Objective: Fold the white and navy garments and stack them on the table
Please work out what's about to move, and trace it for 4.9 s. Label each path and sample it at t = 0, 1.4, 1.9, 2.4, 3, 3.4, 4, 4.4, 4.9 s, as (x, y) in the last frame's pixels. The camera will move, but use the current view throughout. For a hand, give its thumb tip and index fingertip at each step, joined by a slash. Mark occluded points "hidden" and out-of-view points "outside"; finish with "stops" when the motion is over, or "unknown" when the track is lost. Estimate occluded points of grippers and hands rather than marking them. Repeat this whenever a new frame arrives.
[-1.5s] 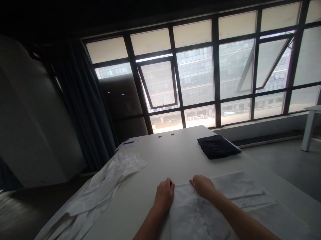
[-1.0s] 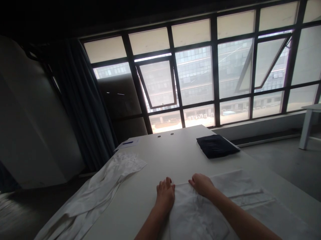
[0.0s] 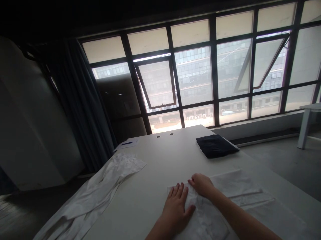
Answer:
white collared shirt: (225, 208) (215, 199) (212, 196) (212, 195) stops
left hand: (194, 206)/(189, 188) (197, 223)/(186, 191) (188, 206)/(180, 183) (189, 209)/(187, 185) (189, 209)/(185, 183) (191, 209)/(188, 186) (189, 210)/(188, 189) (189, 211)/(197, 196) (200, 216)/(201, 194)
right hand: (189, 180)/(193, 184) (187, 193)/(181, 182) (187, 191)/(185, 177) (192, 178)/(192, 177) (191, 179)/(191, 175) (197, 187)/(194, 182) (189, 186)/(188, 176) (193, 180)/(192, 180) (194, 179)/(194, 180)

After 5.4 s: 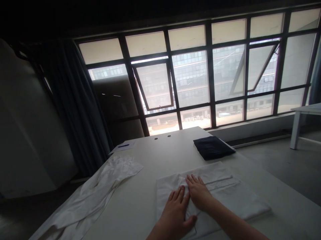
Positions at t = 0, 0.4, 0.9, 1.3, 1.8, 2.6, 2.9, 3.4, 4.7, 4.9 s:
white collared shirt: (208, 197) (205, 195) (190, 197) (188, 197) (189, 200) (202, 200) (192, 204) (191, 205) stops
left hand: (197, 220)/(191, 190) (195, 221)/(190, 194) (179, 201)/(174, 186) (179, 200)/(176, 184) (179, 199)/(179, 187) (191, 215)/(186, 191) (174, 185)/(180, 186) (181, 191)/(180, 190) (185, 199)/(188, 192) (184, 196)/(185, 186)
right hand: (191, 191)/(185, 180) (198, 169)/(197, 164) (215, 170)/(219, 174) (210, 169)/(214, 172) (211, 173)/(213, 173) (204, 154)/(206, 157) (181, 184)/(181, 177) (191, 221)/(185, 201) (193, 202)/(188, 197) (191, 196)/(186, 192)

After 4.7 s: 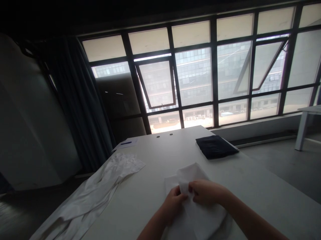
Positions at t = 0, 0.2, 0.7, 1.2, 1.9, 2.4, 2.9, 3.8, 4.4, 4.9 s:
white collared shirt: (196, 205) (195, 205) (198, 203) (198, 202) (209, 203) (212, 201) (206, 201) (202, 201) (204, 202) (202, 200)
left hand: (189, 197)/(191, 190) (187, 194)/(188, 184) (190, 191)/(189, 183) (191, 192)/(188, 184) (210, 167)/(213, 162) (199, 183)/(198, 177) (187, 213)/(185, 191) (178, 216)/(178, 193) unknown
right hand: (197, 200)/(191, 195) (195, 195)/(189, 190) (194, 179)/(191, 176) (205, 219)/(202, 199) (240, 171)/(237, 174) (238, 181)/(235, 174) (249, 182)/(248, 180) (247, 201)/(237, 193) (254, 199)/(247, 199) (240, 186)/(243, 192)

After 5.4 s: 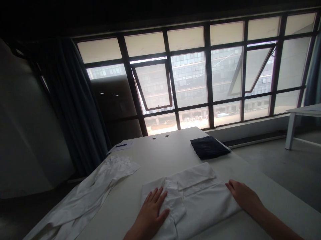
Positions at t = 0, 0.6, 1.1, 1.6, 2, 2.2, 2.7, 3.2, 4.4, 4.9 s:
white collared shirt: (191, 199) (189, 197) (190, 198) (189, 198) (200, 207) (200, 207) (200, 207) (200, 205) stops
left hand: (168, 211)/(168, 192) (171, 212)/(173, 193) (187, 235)/(189, 208) (167, 207)/(167, 192) (170, 222)/(171, 197) (171, 223)/(171, 198) unknown
right hand: (228, 184)/(231, 191) (223, 181)/(226, 186) (210, 207)/(201, 192) (223, 189)/(218, 179) (225, 182)/(230, 188) (224, 180)/(226, 182) (223, 179)/(229, 185) (209, 198)/(205, 184) (199, 179)/(198, 171) (215, 169)/(217, 169)

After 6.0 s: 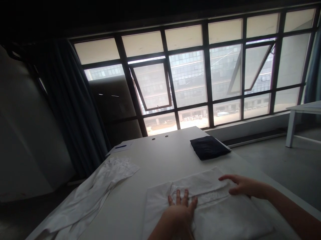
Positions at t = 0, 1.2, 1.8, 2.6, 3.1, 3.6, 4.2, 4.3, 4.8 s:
white collared shirt: (202, 205) (197, 203) (187, 203) (185, 208) (182, 211) (183, 211) (173, 186) (173, 186) (176, 185)
left hand: (201, 225)/(197, 199) (201, 234)/(190, 188) (199, 238)/(189, 186) (164, 173)/(167, 174) (159, 195)/(159, 198) (157, 201)/(156, 197) (164, 217)/(167, 210) (164, 214)/(167, 210) (160, 209)/(164, 213)
right hand: (232, 192)/(221, 180) (219, 174)/(208, 159) (193, 171)/(184, 156) (181, 182)/(174, 164) (163, 235)/(156, 201) unknown

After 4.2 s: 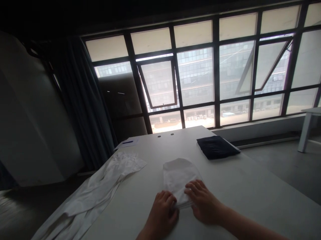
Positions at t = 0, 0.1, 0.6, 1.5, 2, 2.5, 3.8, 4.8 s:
white collared shirt: (182, 182) (182, 182) (185, 181) (186, 183) (186, 185) (186, 184) (195, 206) (194, 212)
left hand: (174, 211)/(177, 204) (174, 209)/(177, 205) (169, 203)/(173, 207) (174, 206)/(177, 212) (169, 213)/(171, 216) (178, 206)/(182, 202) (192, 232)/(186, 226) (171, 195)/(167, 181)
right hand: (197, 208)/(184, 194) (205, 203)/(193, 191) (215, 196)/(205, 193) (218, 201)/(209, 201) (219, 202)/(214, 202) (212, 194)/(205, 193) (194, 235)/(202, 238) (203, 189)/(201, 178)

